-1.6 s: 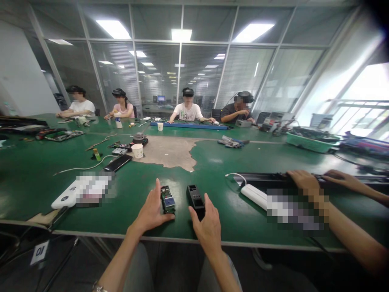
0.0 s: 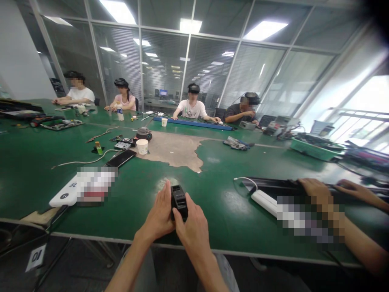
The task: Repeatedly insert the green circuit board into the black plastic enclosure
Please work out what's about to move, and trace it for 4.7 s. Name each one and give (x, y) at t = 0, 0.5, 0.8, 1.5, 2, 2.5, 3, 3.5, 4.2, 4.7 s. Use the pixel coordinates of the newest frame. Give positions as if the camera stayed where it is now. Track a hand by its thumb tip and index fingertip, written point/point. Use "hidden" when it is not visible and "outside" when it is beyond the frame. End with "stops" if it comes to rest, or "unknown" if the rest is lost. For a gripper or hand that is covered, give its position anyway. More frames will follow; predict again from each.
black plastic enclosure: (179, 202) (183, 203) (202, 191) (208, 205) (191, 194) (179, 200) (179, 200) (186, 192) (204, 204) (193, 194)
left hand: (176, 214)/(170, 184) (181, 214)/(172, 184) (187, 224)/(170, 183) (184, 220)/(170, 183) (183, 218)/(168, 183) (178, 210)/(170, 184) (174, 217)/(167, 178) (179, 221)/(170, 180) stops
right hand: (179, 210)/(186, 194) (181, 213)/(187, 196) (201, 200)/(207, 187) (206, 212)/(215, 198) (192, 202)/(198, 188) (178, 210)/(184, 194) (176, 210)/(187, 195) (185, 202)/(195, 190) (200, 211)/(213, 198) (193, 204)/(202, 191)

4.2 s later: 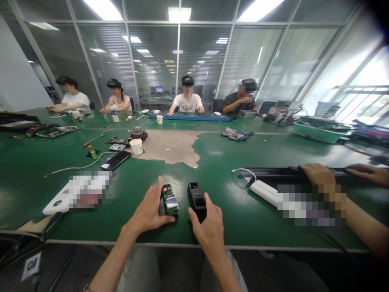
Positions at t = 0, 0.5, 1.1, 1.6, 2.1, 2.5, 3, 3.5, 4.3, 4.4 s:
black plastic enclosure: (197, 200) (183, 191) (168, 195) (167, 199) (185, 187) (193, 200) (194, 201) (174, 196) (165, 202) (166, 201)
left hand: (174, 220)/(160, 179) (173, 219)/(159, 178) (167, 214)/(157, 179) (167, 219)/(159, 180) (173, 228)/(159, 180) (173, 223)/(160, 181) (173, 224)/(160, 180) (172, 221)/(157, 179) (164, 218)/(156, 181) (165, 219)/(156, 181)
right hand: (192, 207)/(206, 193) (183, 201)/(193, 186) (166, 203)/(175, 187) (165, 209)/(175, 193) (182, 195)/(193, 181) (191, 207)/(200, 193) (191, 208)/(202, 193) (174, 202)/(180, 187) (165, 212)/(173, 192) (164, 211)/(174, 191)

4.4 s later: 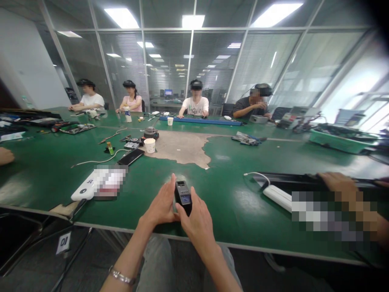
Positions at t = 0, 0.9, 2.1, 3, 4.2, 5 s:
black plastic enclosure: (183, 196) (208, 197) (201, 187) (185, 201) (209, 197) (209, 199)
left hand: (181, 213)/(174, 177) (189, 219)/(174, 176) (188, 219)/(174, 176) (184, 217)/(175, 177) (190, 224)/(176, 176) (189, 219)/(177, 176)
right hand: (181, 205)/(191, 188) (209, 202)/(217, 191) (201, 192)/(207, 181) (185, 211)/(191, 195) (208, 202)/(216, 190) (208, 206)/(216, 193)

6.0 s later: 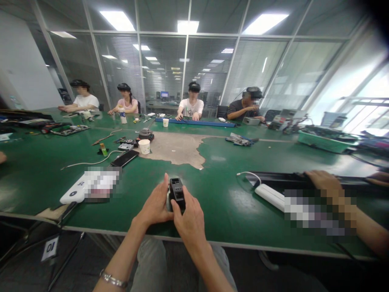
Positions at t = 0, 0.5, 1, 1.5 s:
black plastic enclosure: (177, 193) (177, 198) (188, 186) (201, 196)
left hand: (175, 212)/(167, 176) (175, 214)/(168, 177) (180, 221)/(168, 177) (182, 219)/(170, 177)
right hand: (176, 201)/(183, 187) (174, 207)/(184, 189) (186, 194)/(196, 181) (198, 201)/(208, 188)

